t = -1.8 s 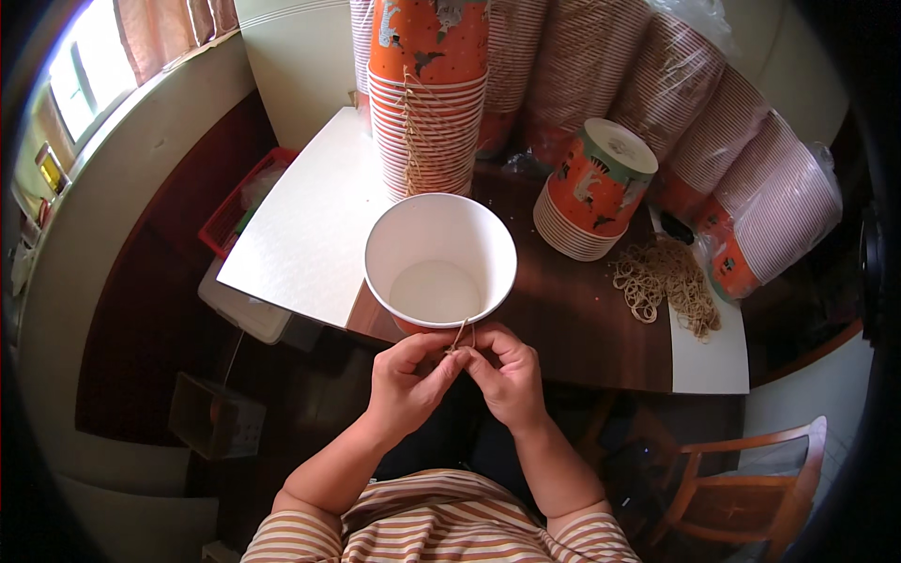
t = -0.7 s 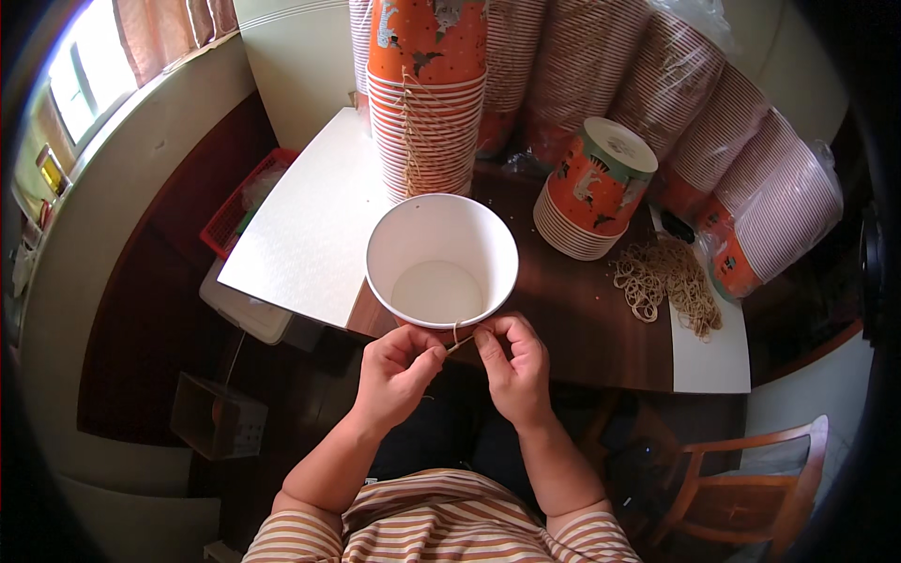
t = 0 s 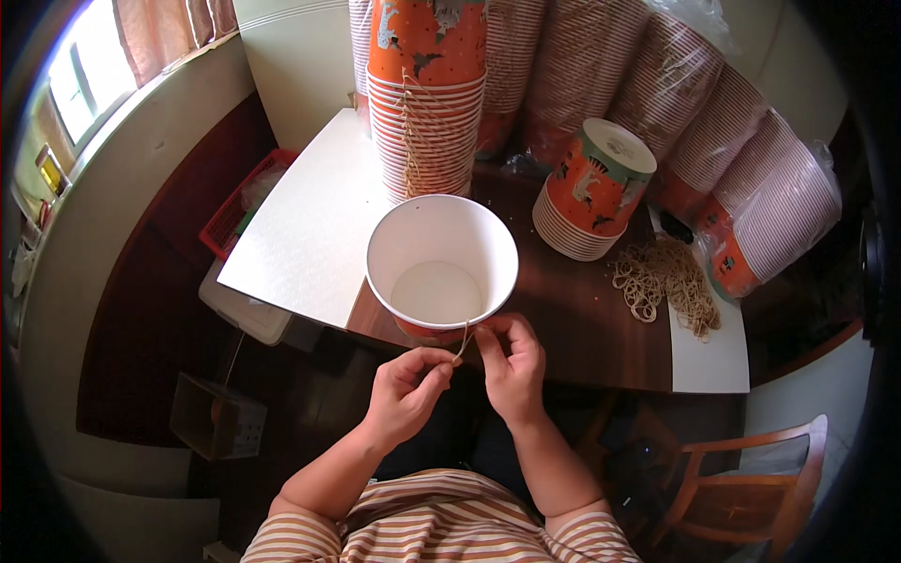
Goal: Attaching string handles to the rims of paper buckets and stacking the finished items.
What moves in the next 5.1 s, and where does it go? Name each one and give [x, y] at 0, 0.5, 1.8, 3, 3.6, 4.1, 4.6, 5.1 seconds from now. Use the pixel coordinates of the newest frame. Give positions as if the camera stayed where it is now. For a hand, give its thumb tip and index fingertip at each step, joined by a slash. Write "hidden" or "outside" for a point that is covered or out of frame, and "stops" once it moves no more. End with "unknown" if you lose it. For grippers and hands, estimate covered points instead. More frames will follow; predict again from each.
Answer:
orange paper bucket: [442, 270] [447, 267] [441, 255] [478, 250] stops
tan twine string: [462, 349] [457, 348] [457, 374] [516, 358] [511, 359] [499, 367] [503, 361] [504, 349]
left hand: [448, 367]/[454, 365] [446, 380]/[450, 380] [454, 403]/[454, 407] [426, 389]/[458, 425] [447, 436]/[453, 449] [439, 409]/[451, 427] [444, 413]/[449, 418] [436, 407]/[435, 406]
right hand: [479, 328]/[481, 326] [451, 365]/[446, 362] [462, 306]/[461, 316] [484, 393]/[488, 393] [474, 441]/[474, 383] [457, 420]/[450, 411] [461, 417]/[457, 407] [464, 409]/[455, 400]

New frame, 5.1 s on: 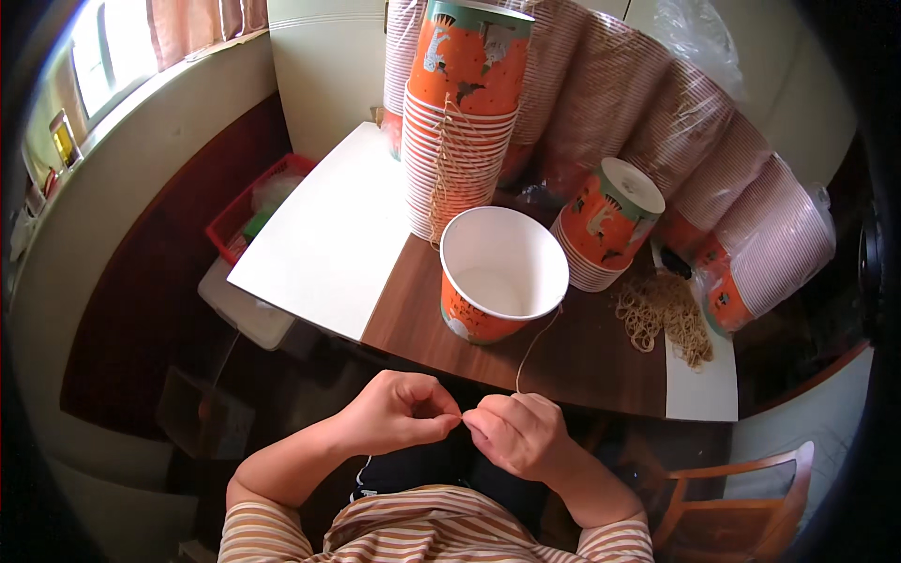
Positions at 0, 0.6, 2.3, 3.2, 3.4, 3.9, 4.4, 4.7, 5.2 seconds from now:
orange paper bucket: [500, 274] [497, 282] [510, 306] [521, 318] [525, 317] [522, 320] [525, 322] [520, 324] [495, 308]
tan twine string: [521, 369] [479, 240] [482, 294] [514, 362] [535, 351] [519, 339] [507, 345] [517, 339] [500, 322]
left hand: [454, 421]/[452, 419] [437, 224]/[441, 222] [442, 302]/[443, 308] [484, 352]/[492, 351] [496, 364]/[505, 357] [485, 358]/[494, 361] [472, 392]/[473, 381] [463, 393]/[469, 386] [455, 383]/[450, 377]
right hand: [479, 423]/[475, 414] [480, 238]/[483, 243] [505, 273]/[502, 269] [545, 359]/[537, 347] [519, 367]/[505, 358] [529, 366]/[531, 352] [510, 403]/[513, 393] [497, 404]/[500, 396] [479, 386]/[476, 371]

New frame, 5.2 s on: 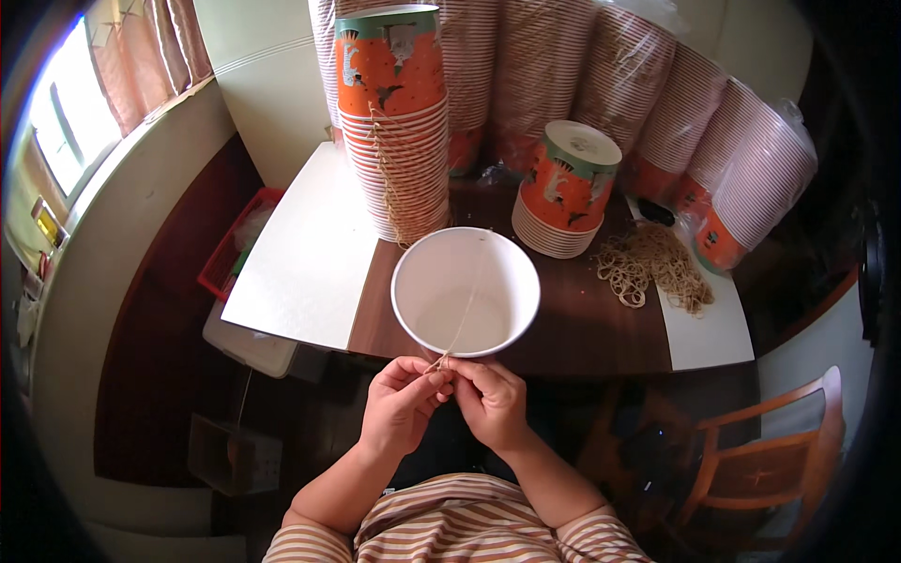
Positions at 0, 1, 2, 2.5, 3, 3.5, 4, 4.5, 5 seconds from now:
orange paper bucket: [465, 294] [413, 297] stops
tan twine string: [466, 307] [415, 307] [407, 310] [406, 311] [408, 309] [408, 307] [405, 308] [406, 308] [399, 310]
left hand: [432, 374]/[428, 369] [429, 378]/[428, 366] [419, 378]/[425, 372] [422, 385]/[422, 368] [424, 375]/[426, 371] [427, 368]/[431, 365] [416, 371]/[421, 370] [422, 376]/[424, 379] [418, 382]/[417, 386]
right hand: [460, 373]/[451, 359] [448, 368]/[435, 360] [448, 364]/[440, 355] [440, 370]/[435, 366] [441, 368]/[445, 364] [440, 369]/[442, 363] [444, 364]/[449, 359] [444, 357]/[450, 356] [430, 383]/[429, 375]

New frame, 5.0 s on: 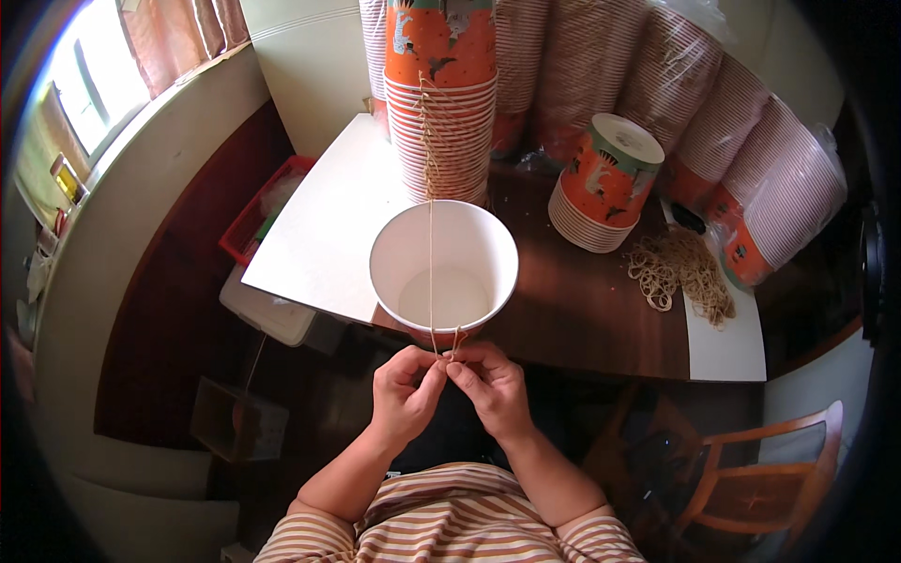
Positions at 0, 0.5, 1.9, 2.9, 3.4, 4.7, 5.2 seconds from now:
orange paper bucket: [443, 273] [441, 273] [443, 275] [436, 265] [437, 268] [554, 268] [550, 278]
tan twine string: [431, 287] [430, 288] [406, 291] [413, 288] [407, 275] [462, 305] [489, 337]
left hand: [442, 362]/[441, 366] [433, 358]/[439, 368] [451, 371]/[457, 360] [445, 373]/[446, 359] [384, 262]/[360, 229] [486, 364]/[480, 335] [501, 300]/[502, 303]
right hand: [454, 365]/[454, 356] [461, 354]/[454, 346] [460, 347]/[456, 343] [459, 329]/[455, 327] [518, 302]/[510, 298] [579, 348]/[595, 339] [561, 356]/[579, 347]

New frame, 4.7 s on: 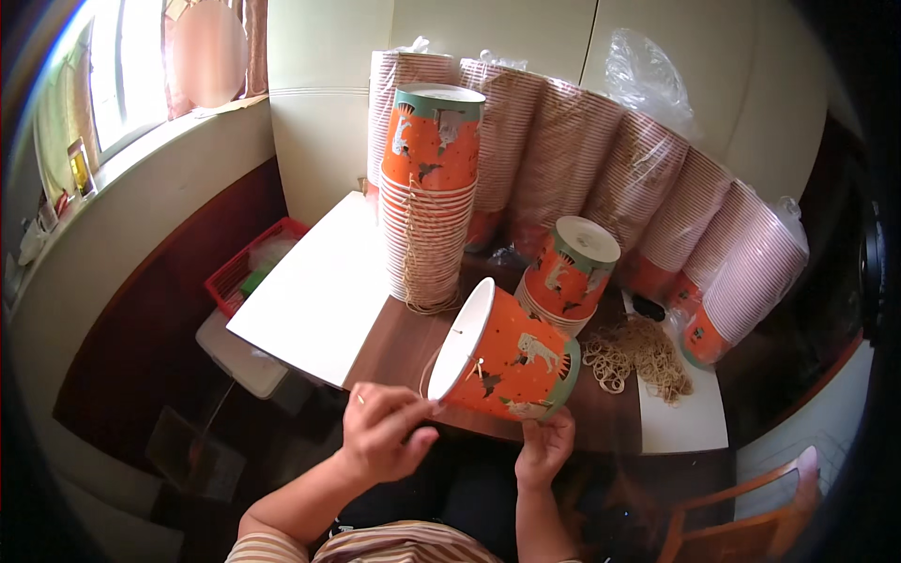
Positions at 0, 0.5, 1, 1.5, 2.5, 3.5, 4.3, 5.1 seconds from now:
orange paper bucket: [504, 352] [501, 360] [498, 354] [500, 365] [508, 370] [483, 317] [440, 97] [431, 128]
tan twine string: [424, 377] [446, 409] [462, 430] [470, 397] [472, 407] hidden [418, 177] [417, 206]
left hand: [440, 427]/[436, 403] [457, 376]/[458, 379] [412, 354]/[430, 349] [433, 365]/[450, 357] [440, 390]/[451, 378] [461, 397]/[470, 385] [389, 343]/[392, 322] [416, 213]/[385, 172]
right hand: [527, 421]/[542, 414] [511, 429]/[528, 421] [547, 395]/[532, 389] [534, 397]/[518, 390] [539, 403]/[521, 392] [532, 378]/[538, 362] [509, 81]/[503, 72] [473, 98]/[479, 88]

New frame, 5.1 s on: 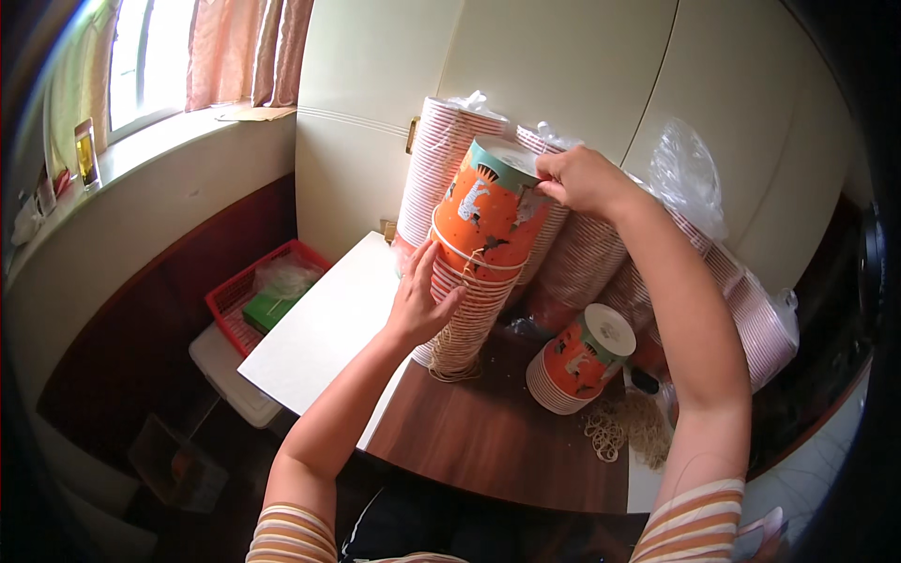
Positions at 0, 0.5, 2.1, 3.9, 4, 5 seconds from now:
orange paper bucket: [588, 350] [588, 350] [586, 352] [613, 330] [612, 329] [650, 300]
left hand: [461, 291]/[434, 242] [459, 299]/[433, 249] [462, 431]/[465, 418] [595, 381]/[566, 320] [595, 381]/[565, 322] [598, 397]/[573, 338]
right hand: [542, 188]/[548, 177] [532, 198]/[536, 186] [599, 351]/[610, 337] [629, 305]/[635, 307] [629, 305]/[635, 308] [688, 280]/[690, 282]

